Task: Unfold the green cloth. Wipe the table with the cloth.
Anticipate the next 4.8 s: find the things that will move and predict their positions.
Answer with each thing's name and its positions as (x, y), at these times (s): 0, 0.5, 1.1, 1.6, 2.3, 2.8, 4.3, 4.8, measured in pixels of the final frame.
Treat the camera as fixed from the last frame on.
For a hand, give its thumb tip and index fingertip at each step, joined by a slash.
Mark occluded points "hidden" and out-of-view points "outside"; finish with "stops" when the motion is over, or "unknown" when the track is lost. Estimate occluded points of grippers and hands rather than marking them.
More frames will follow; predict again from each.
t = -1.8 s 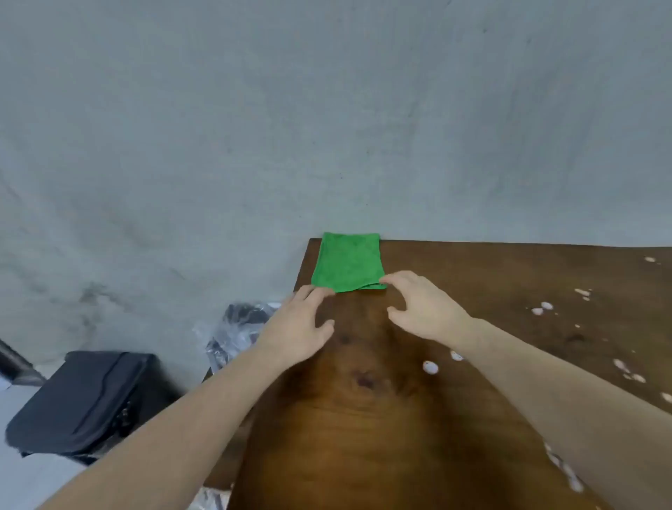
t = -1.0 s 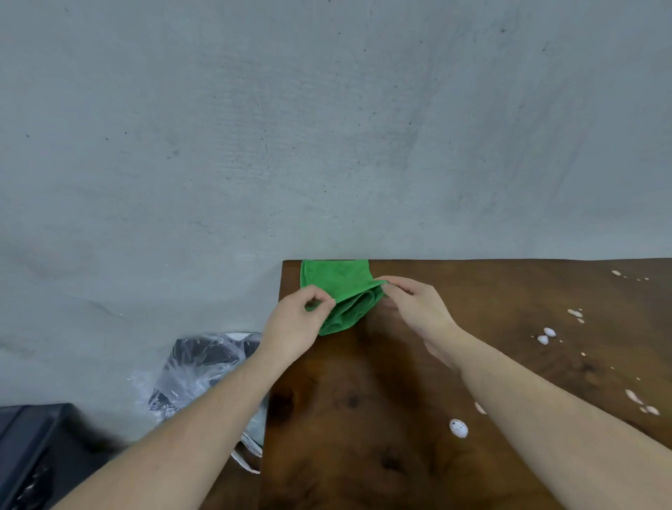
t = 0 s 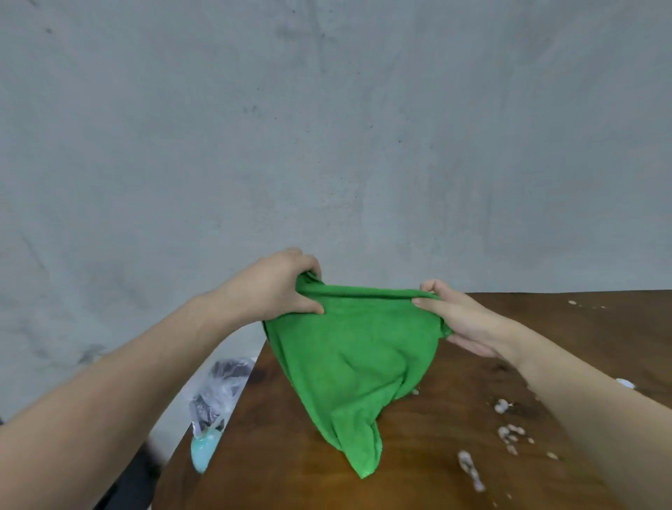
green cloth: (355, 358) (358, 364) (346, 405) (339, 402) (312, 330) (316, 326) (309, 373) (329, 379)
left hand: (327, 308)/(319, 278) (303, 284)/(301, 281) (298, 332)/(296, 326) (285, 334)/(287, 327) (278, 323)/(278, 319) (281, 325)/(277, 317) (252, 408)/(246, 383) (247, 413)/(242, 393)
right hand: (412, 301)/(413, 298) (422, 306)/(400, 303) (371, 328)/(375, 330) (305, 384)/(299, 366) (284, 314)/(279, 304) (297, 309)/(296, 298) (258, 391)/(247, 375) (298, 367)/(298, 344)

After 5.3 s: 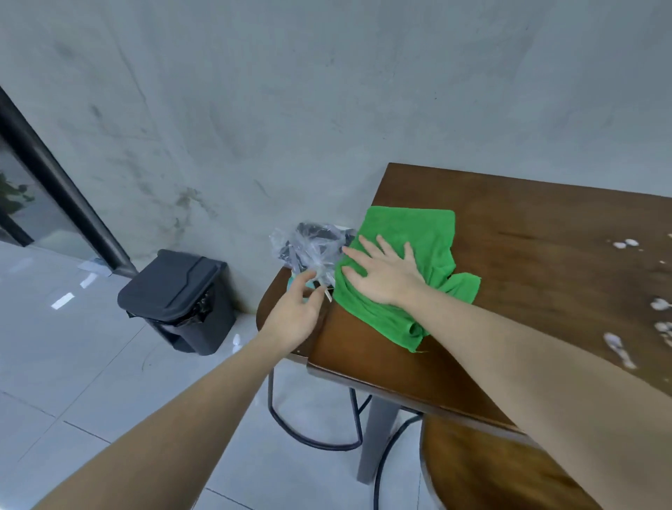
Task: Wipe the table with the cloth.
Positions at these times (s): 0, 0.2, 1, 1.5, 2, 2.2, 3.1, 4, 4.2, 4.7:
green cloth: (404, 271) (400, 309) (378, 355) (527, 413) (498, 341) (511, 340) (481, 221) (544, 214) (526, 226) (588, 244)
left hand: (324, 284)/(319, 270) (320, 302)/(317, 289) (297, 329)/(304, 320) (381, 338)/(388, 316) (402, 294)/(404, 271) (420, 276)/(419, 254) (455, 223)/(452, 209) stops
right hand: (344, 268)/(344, 247) (346, 318)/(340, 285) (310, 359)/(303, 329) (505, 394)/(484, 349) (440, 296)/(435, 268) (457, 315)/(436, 284) (447, 199)/(435, 188) (502, 198)/(505, 185) (492, 217)/(484, 202) (570, 222)/(572, 205)

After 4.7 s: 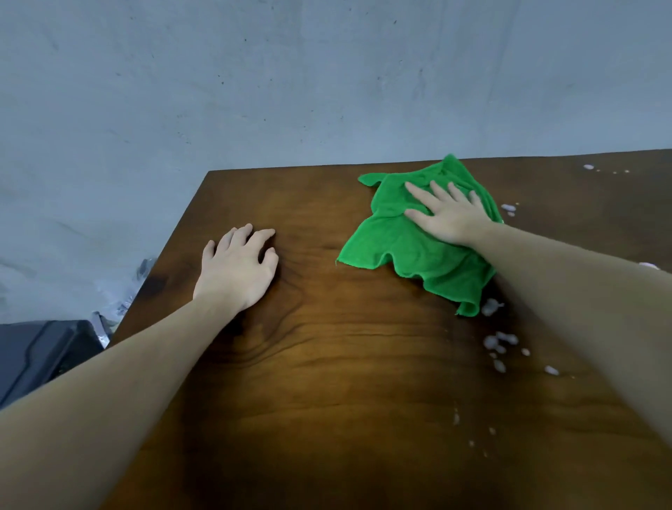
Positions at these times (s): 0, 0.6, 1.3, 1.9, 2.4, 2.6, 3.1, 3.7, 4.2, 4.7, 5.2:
green cloth: (430, 231) (427, 328) (463, 422) (584, 477) (547, 485) (622, 457) (514, 253) (485, 202) (473, 191) (560, 205) (587, 243)
left hand: (270, 245)/(270, 228) (297, 266)/(291, 246) (353, 359)/(360, 325) (361, 369)/(359, 328) (389, 355)/(384, 317) (426, 322)/(414, 290) (448, 236)/(420, 214) (464, 233)/(435, 216) (462, 235)/(434, 219) (462, 237)/(435, 222) (501, 253)/(475, 231)
right hand: (405, 211)/(409, 188) (383, 338)/(367, 300) (373, 416)/(380, 351) (545, 463)/(530, 386) (502, 501)/(453, 413) (553, 434)/(500, 367) (468, 239)/(442, 215) (452, 181)/(440, 164) (449, 181)/(429, 168) (526, 219)/(503, 195) (564, 253)/(527, 226)

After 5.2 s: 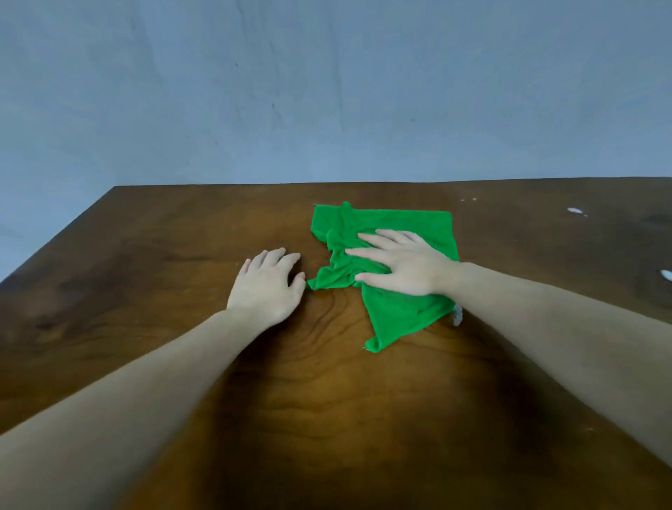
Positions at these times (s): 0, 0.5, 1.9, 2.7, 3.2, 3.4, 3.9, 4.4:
green cloth: (391, 265) (406, 263) outside (533, 434) (566, 267) (531, 254) (483, 228) (431, 215)
left hand: (303, 271)/(298, 250) (322, 314)/(323, 284) (350, 479)/(362, 427) (414, 357)/(416, 327) (443, 271)/(435, 253) (438, 264)/(431, 248) (448, 248)/(432, 231) (449, 248)/(435, 230)
right hand: (358, 273)/(349, 247) (365, 271)/(370, 243) outside/(446, 502) (474, 428)/(447, 359) (527, 248)/(524, 222) (486, 250)/(476, 225) (453, 216)/(444, 196) (405, 213)/(387, 196)

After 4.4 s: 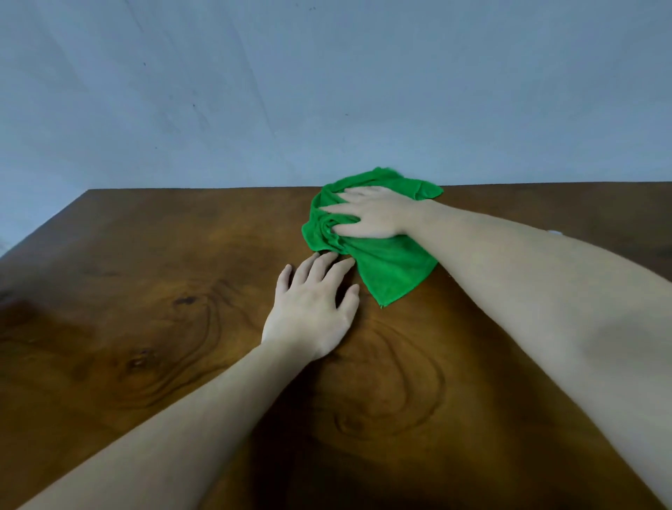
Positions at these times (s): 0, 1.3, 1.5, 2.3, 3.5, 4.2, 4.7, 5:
green cloth: (373, 229) (507, 353) (533, 337) outside outside outside outside outside
left hand: (354, 282)/(353, 254) (357, 301)/(360, 276) (377, 360)/(381, 319) outside/(356, 495) outside (555, 430)/(529, 367) (569, 348)/(552, 301) (575, 324)/(552, 283)
right hand: (333, 228)/(324, 205) (468, 359)/(454, 299) (489, 317)/(501, 269) outside outside (667, 346)/(645, 295) outside/(611, 401) (630, 311)/(593, 264)

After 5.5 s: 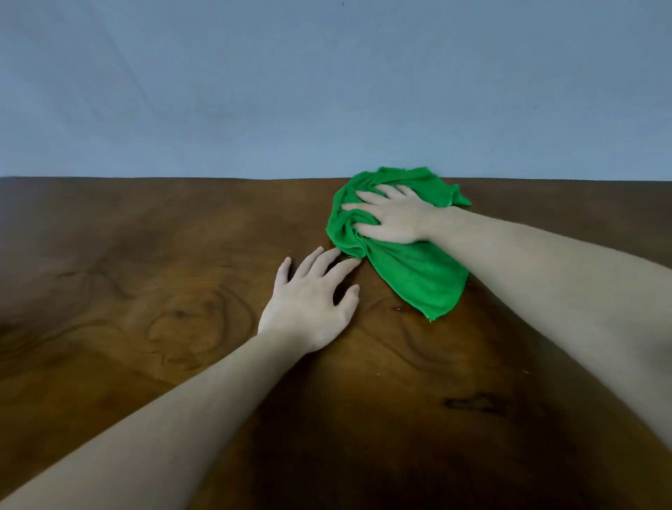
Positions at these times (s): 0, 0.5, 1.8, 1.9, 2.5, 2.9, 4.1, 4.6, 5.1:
green cloth: (404, 231) (450, 215) (511, 331) (500, 386) outside outside outside outside outside
left hand: (356, 281)/(358, 252) (357, 282)/(358, 254) (357, 287)/(356, 262) (356, 292)/(357, 265) outside/(387, 478) outside outside outside/(599, 462) (640, 507)/(603, 414)
right hand: (355, 226)/(344, 204) (420, 204)/(419, 184) (443, 339)/(454, 290) (424, 392)/(439, 329) outside/(531, 509) outside outside outside outside

